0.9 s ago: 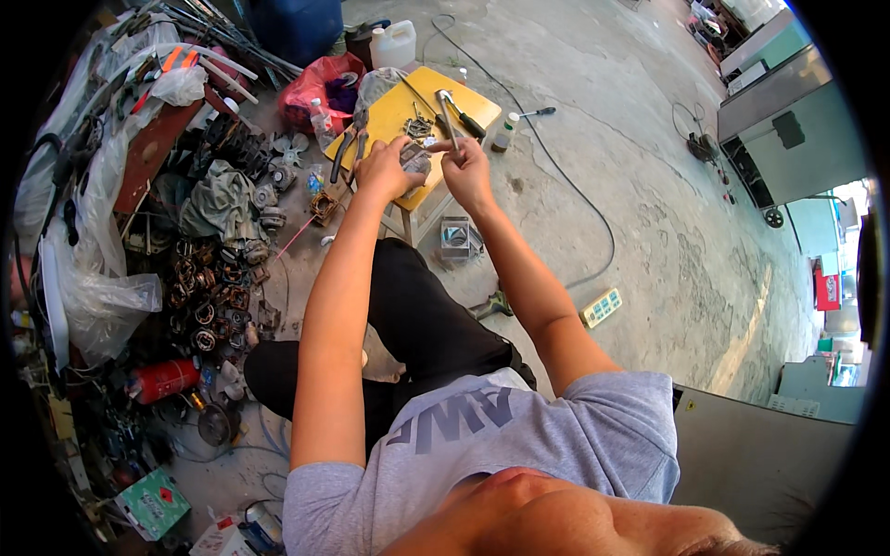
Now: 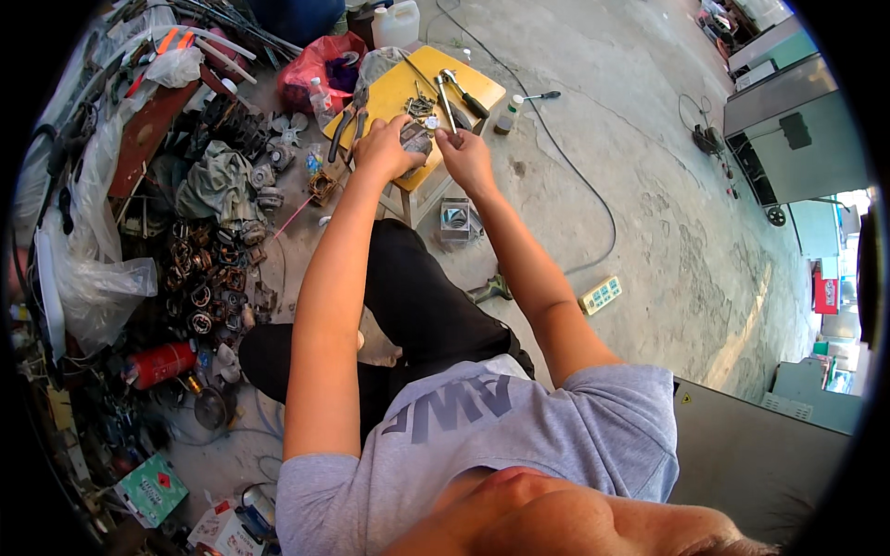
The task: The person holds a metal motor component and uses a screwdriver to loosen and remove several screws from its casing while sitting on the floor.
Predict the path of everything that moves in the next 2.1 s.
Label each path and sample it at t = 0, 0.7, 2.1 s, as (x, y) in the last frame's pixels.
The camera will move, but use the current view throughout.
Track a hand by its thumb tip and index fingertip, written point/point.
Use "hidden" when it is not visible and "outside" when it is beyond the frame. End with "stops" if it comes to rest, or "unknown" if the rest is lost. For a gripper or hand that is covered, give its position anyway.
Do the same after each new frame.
metal motor component: (416, 138) (418, 139) (409, 156)
metal socket screwdriver: (446, 110) (465, 105) (432, 130)
left hand: (420, 160)/(405, 118) (421, 161)/(406, 119) (404, 125)/(403, 129)
right hand: (438, 134)/(439, 139) (438, 128)/(440, 136) (408, 165)/(435, 145)

